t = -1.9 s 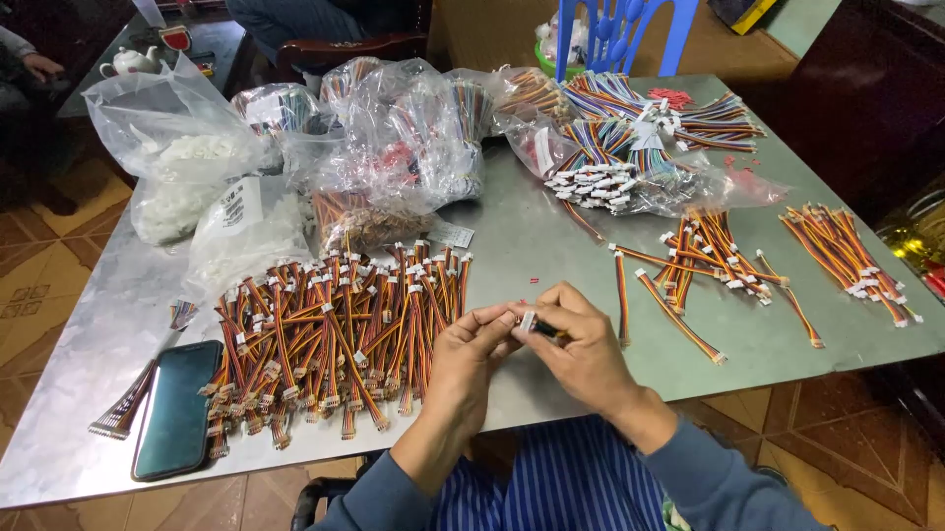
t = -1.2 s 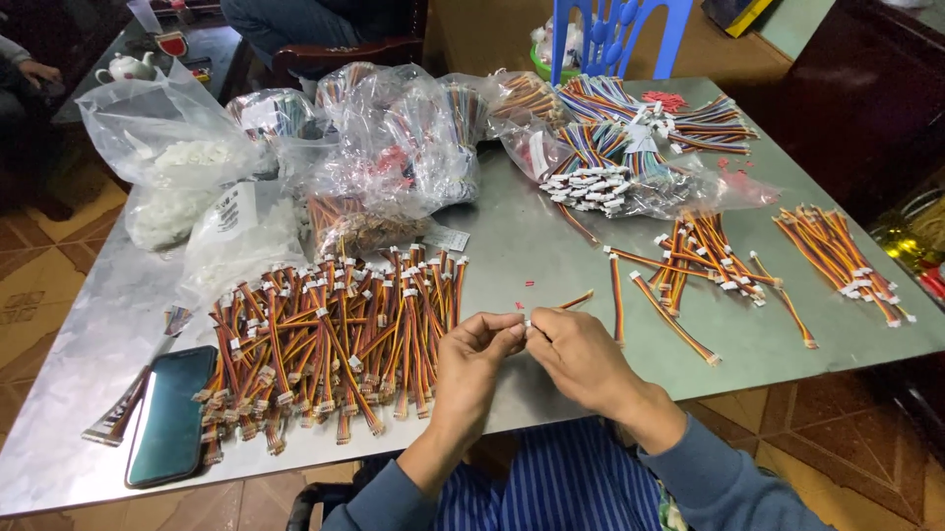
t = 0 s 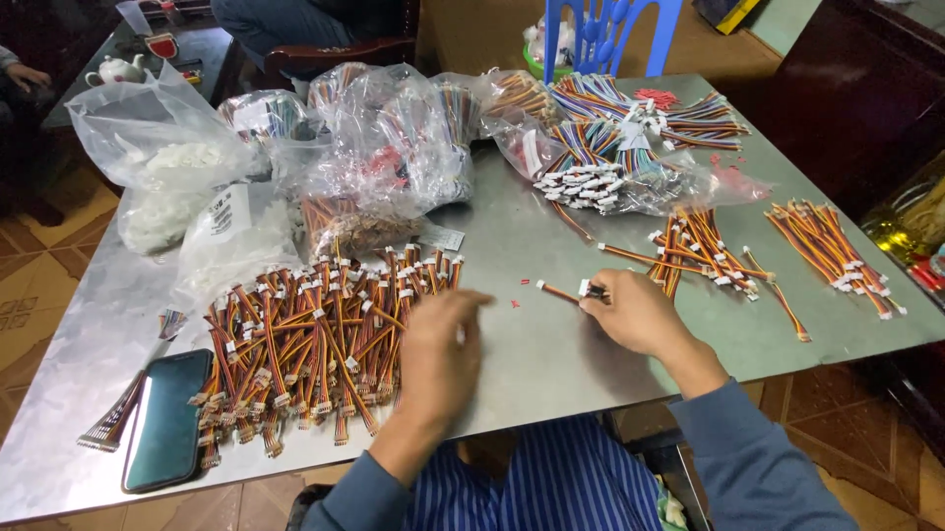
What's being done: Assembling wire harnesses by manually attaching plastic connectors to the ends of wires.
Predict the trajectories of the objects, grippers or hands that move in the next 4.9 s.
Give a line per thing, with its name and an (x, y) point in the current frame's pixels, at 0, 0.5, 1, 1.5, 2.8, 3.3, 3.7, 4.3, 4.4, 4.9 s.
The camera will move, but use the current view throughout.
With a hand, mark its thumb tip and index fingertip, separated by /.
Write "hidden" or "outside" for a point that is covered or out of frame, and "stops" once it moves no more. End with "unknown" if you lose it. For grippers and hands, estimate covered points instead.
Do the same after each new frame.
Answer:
white connector tool with black grip: (594, 291) (543, 294) (532, 299) (559, 281) (543, 323) (546, 314) (530, 324) (555, 313) (538, 322) (645, 274)
orange and brown wire harness: (579, 302) (539, 336) (541, 337) (546, 337) (569, 315) (567, 317) (561, 324) (531, 319) (521, 323) (655, 298)
orange and brown wire harness: (665, 316) (665, 316) (665, 316) (665, 316) (665, 316) (665, 316) (665, 316) (665, 316) (665, 316) (623, 328)
left hand: (473, 314)/(493, 300) (507, 345)/(511, 342) (502, 346)/(502, 342) (509, 353)/(510, 346) (513, 318)/(513, 307) (504, 316)/(504, 306) (517, 323)/(515, 310) (491, 311)/(491, 298) (504, 316)/(493, 291) (414, 286)/(419, 255)
right hand: (586, 306)/(591, 298) (530, 309)/(526, 299) (529, 314)/(516, 297) (561, 295)/(552, 284) (517, 326)/(529, 322) (530, 322)/(534, 327) (536, 323)/(548, 352) (541, 328)/(558, 331) (524, 337)/(536, 345) (632, 293)/(642, 283)

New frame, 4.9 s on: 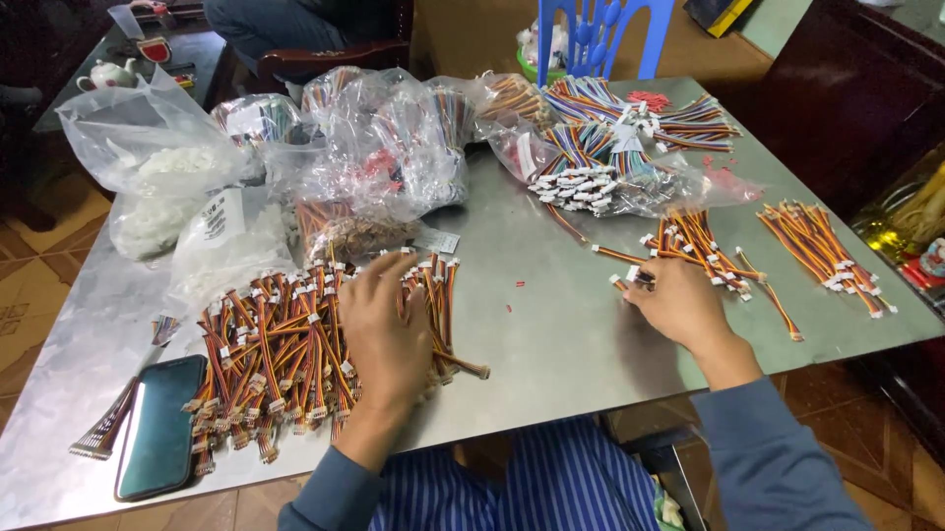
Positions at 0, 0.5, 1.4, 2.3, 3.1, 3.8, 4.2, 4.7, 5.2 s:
white connector tool with black grip: (639, 276) (592, 290) (528, 292) (592, 283) (542, 325) (534, 349) (551, 325) (545, 327) (553, 322)
orange and brown wire harness: (618, 330) (579, 342) (541, 346) (541, 308) (554, 326) (540, 295) (558, 329) (575, 373) (572, 369)
left hand: (410, 290)/(414, 258) (513, 356)/(537, 319) (503, 354)/(510, 351) (494, 324)/(497, 310) (502, 321)/(503, 309) (473, 307)/(477, 296) (501, 315)/(506, 304) (521, 334)/(521, 311) (523, 334)/(524, 311)
right hand: (627, 295)/(637, 285) (576, 301)/(587, 306) (525, 305)/(524, 296) (574, 285)/(561, 275) (533, 319)/(520, 303) (528, 336)/(519, 333) (535, 334)/(525, 315) (523, 345)/(531, 344) (540, 336)/(535, 342)

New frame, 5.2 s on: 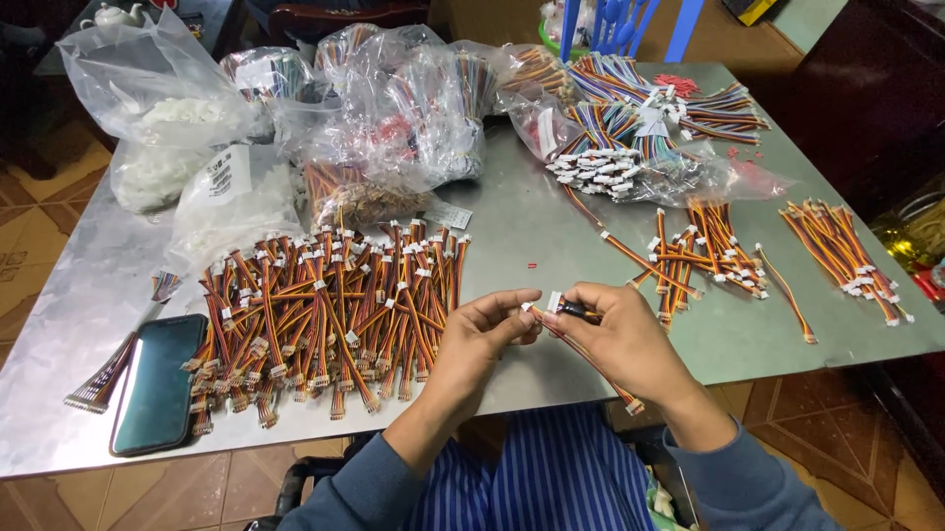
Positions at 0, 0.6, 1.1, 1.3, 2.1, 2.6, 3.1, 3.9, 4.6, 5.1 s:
white connector tool with black grip: (569, 307) (572, 305) (563, 313) (562, 313) (559, 310) (548, 310) (569, 321) (588, 315) (571, 314) (574, 306)
orange and brown wire harness: (583, 355) (590, 357) (590, 362) (587, 359) (588, 357) (553, 256) (571, 259) (569, 304) (570, 317) (561, 313)
left hand: (536, 317)/(538, 293) (535, 321)/(541, 299) (539, 324)/(542, 300) (542, 322)/(544, 298) (533, 313)/(538, 301) (485, 291)/(487, 274) (500, 297)/(505, 283) (521, 311)/(523, 301) (538, 318)/(538, 308) (532, 313)/(532, 303)
right hand: (554, 320)/(549, 326) (559, 318)/(557, 285) (546, 331)/(552, 289) (550, 328)/(556, 284) (549, 324)/(554, 285) (532, 318)/(534, 312) (563, 322)/(545, 318) (558, 324)/(558, 307) (544, 325)/(557, 317) (560, 314)/(561, 333)

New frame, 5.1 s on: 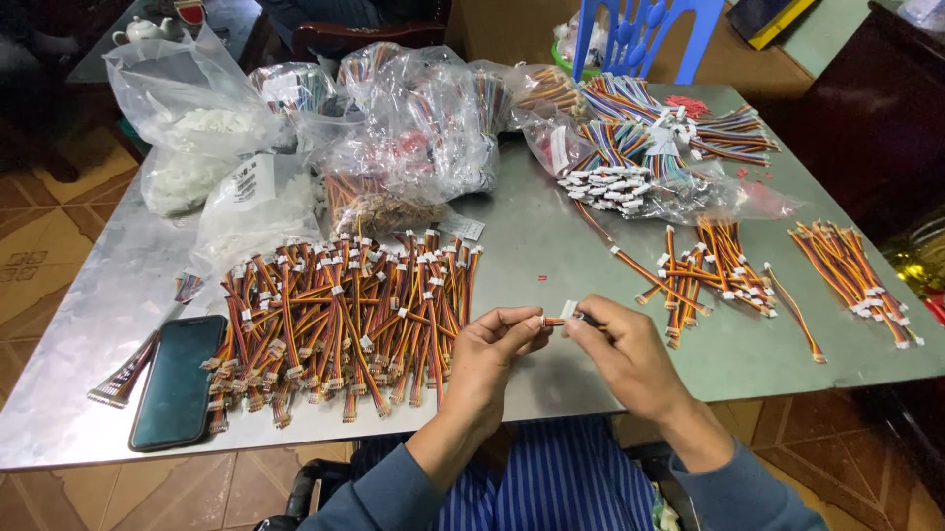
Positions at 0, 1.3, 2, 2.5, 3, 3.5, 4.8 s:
white connector tool with black grip: (582, 314) (584, 342) (509, 317) (488, 331) (627, 283) (699, 286) (555, 266)
orange and brown wire harness: (569, 322) (580, 375) hidden hidden hidden hidden hidden
orange and brown wire harness: (659, 283) (659, 283) (659, 283) (659, 283) (652, 289) (646, 295) (561, 336)
left hand: (541, 321)/(541, 311) (557, 381)/(557, 347) (438, 422)/(444, 414) (431, 380)/(441, 353) (538, 414)/(533, 358) (469, 352)/(471, 333) (508, 336)/(521, 327)
right hand: (568, 322)/(569, 341) (555, 352)/(555, 361) (478, 340)/(483, 327) (466, 345)/(480, 336) (602, 302)/(613, 297) (661, 299)/(691, 267) (538, 275)/(536, 272)

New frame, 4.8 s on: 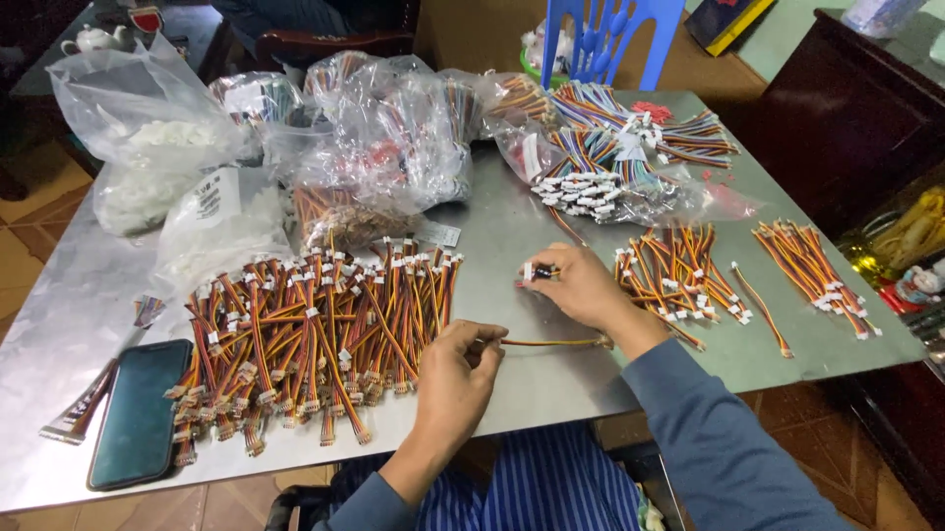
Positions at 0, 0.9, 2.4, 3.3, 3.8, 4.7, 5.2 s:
white connector tool with black grip: (539, 271) hidden hidden (516, 260) (537, 249) (554, 297) (576, 308)
orange and brown wire harness: (549, 342) (505, 338) (507, 339) (541, 347) (551, 317) (574, 303) (566, 291)
left hand: (496, 345)/(508, 335) (497, 335)/(507, 333) (504, 336)/(511, 338) (496, 331)/(507, 324) (484, 326)/(487, 313) (502, 331)/(505, 320) (499, 329)/(499, 316)
right hand: (523, 281)/(520, 278) (396, 169)/(395, 174) (385, 138)/(393, 144) (510, 271)/(522, 271) (529, 263)/(532, 263) (562, 280)/(557, 286) (557, 311)/(550, 296)

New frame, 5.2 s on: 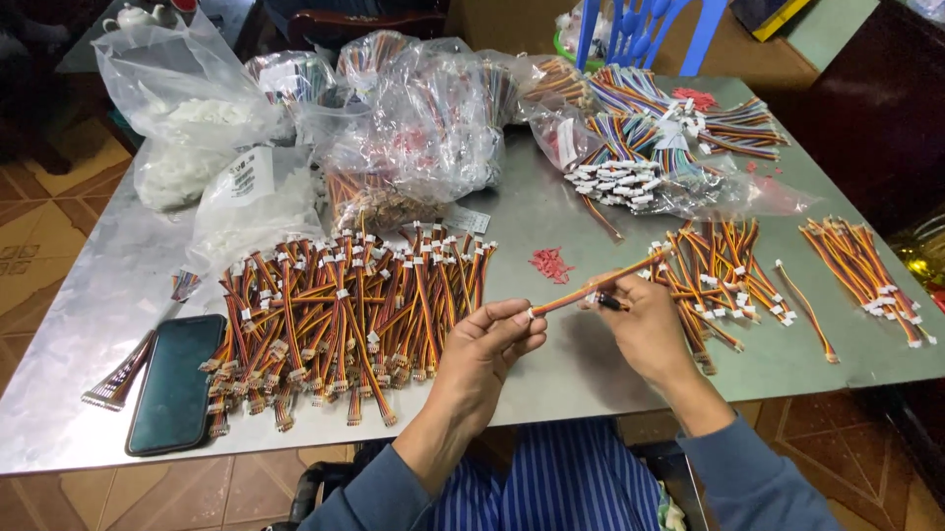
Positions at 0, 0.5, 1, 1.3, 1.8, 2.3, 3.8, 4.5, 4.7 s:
white connector tool with black grip: (605, 301) (595, 300) (592, 303) (588, 306) (586, 308) (588, 307) (581, 329) (566, 318) (563, 329)
orange and brown wire harness: (600, 283) (593, 274) (587, 262) (598, 278) (600, 279) (606, 281) (571, 325) stops
right hand: (585, 303)/(579, 287) (543, 311)/(550, 303) (544, 306)/(552, 311) (548, 314)/(562, 319) (539, 309)/(558, 326) (553, 312)/(551, 316) (539, 333)/(547, 319) (556, 326)/(554, 341) (558, 334)/(560, 355)

